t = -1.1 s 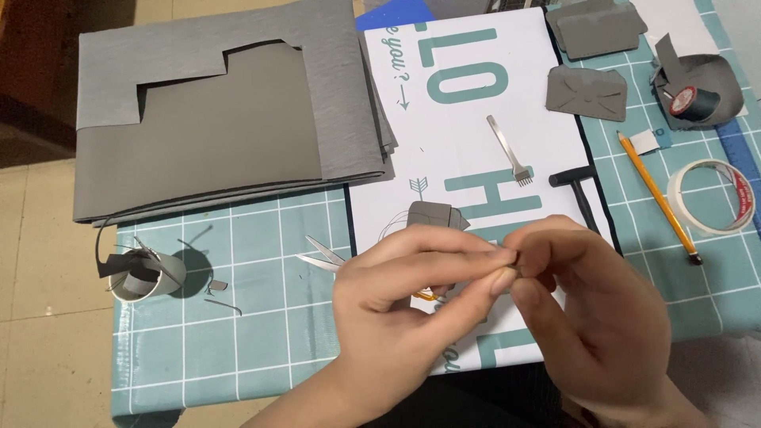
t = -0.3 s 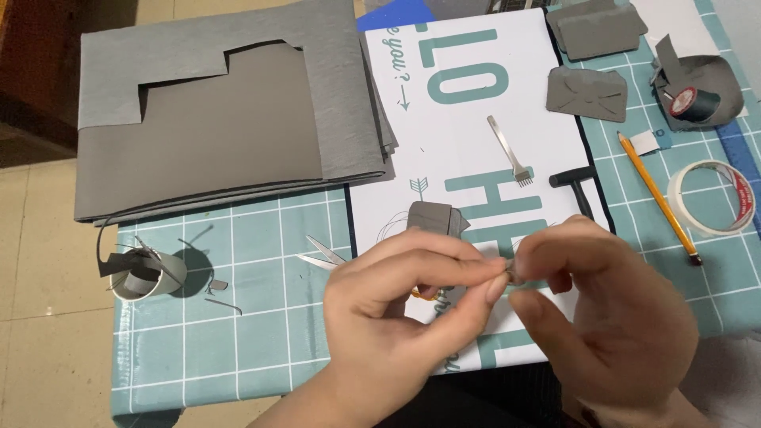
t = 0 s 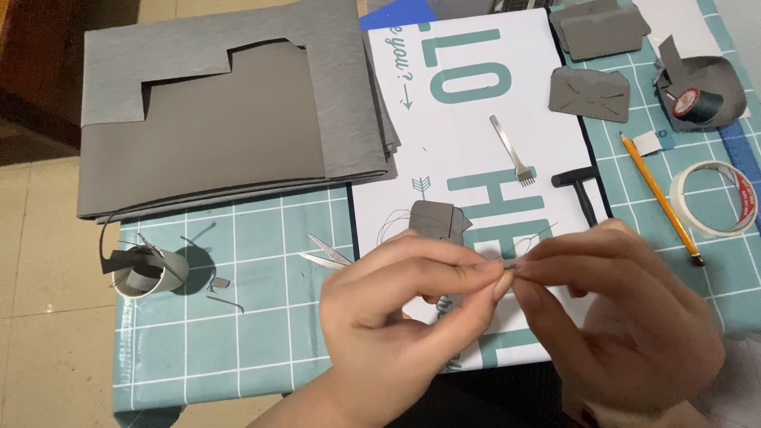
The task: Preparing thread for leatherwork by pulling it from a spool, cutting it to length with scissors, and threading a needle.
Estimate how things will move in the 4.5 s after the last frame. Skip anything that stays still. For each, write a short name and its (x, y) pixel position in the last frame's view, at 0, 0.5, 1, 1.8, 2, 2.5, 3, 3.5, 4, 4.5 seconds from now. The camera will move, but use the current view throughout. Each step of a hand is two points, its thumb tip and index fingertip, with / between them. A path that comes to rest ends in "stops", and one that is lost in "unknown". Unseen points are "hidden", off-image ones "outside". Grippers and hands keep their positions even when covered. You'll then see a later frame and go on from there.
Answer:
sewing needle: (504, 266) (494, 277) (483, 288) (534, 313) (536, 310) (531, 317) (527, 323) (526, 328) (505, 306) (512, 304)
dark sewing thread: (391, 225) (379, 236) (389, 237) (390, 238) (389, 236) (391, 237) (392, 234) (388, 230) (479, 295) (481, 296)
left hand: (503, 282)/(494, 278) (497, 283)/(504, 262) (507, 298)/(510, 303) (517, 315)/(510, 310) (506, 302)/(504, 306) (517, 312)/(510, 315) (506, 300)/(505, 317) (494, 289)/(486, 304) (441, 262)/(462, 287) (453, 273)/(458, 286)
right hand: (516, 274)/(532, 268) (522, 270)/(534, 271) (527, 279)/(547, 283) (545, 304)/(559, 305) (549, 309)/(565, 295) (539, 330)/(527, 298) (525, 336)/(546, 312) (529, 319)/(550, 320) (524, 316)/(536, 299) (528, 303)/(551, 306)

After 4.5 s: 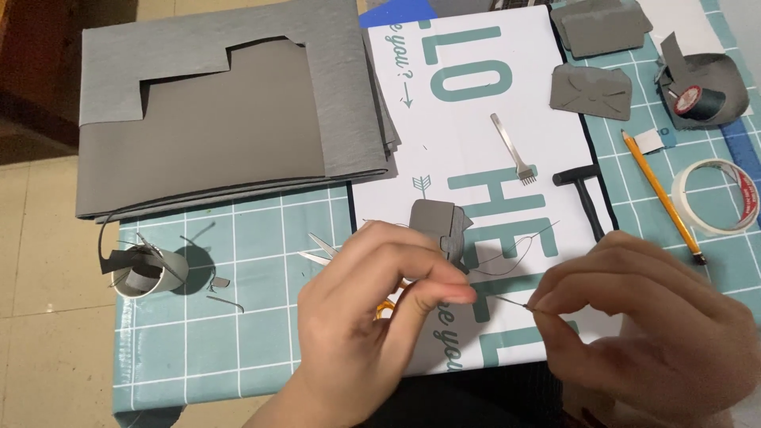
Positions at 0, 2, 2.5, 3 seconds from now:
sewing needle: (514, 303) (692, 183) hidden hidden
dark sewing thread: (483, 296) (397, 265) (445, 252) (498, 238)
right hand: (530, 303)/(553, 305) (729, 175)/(717, 175) unknown

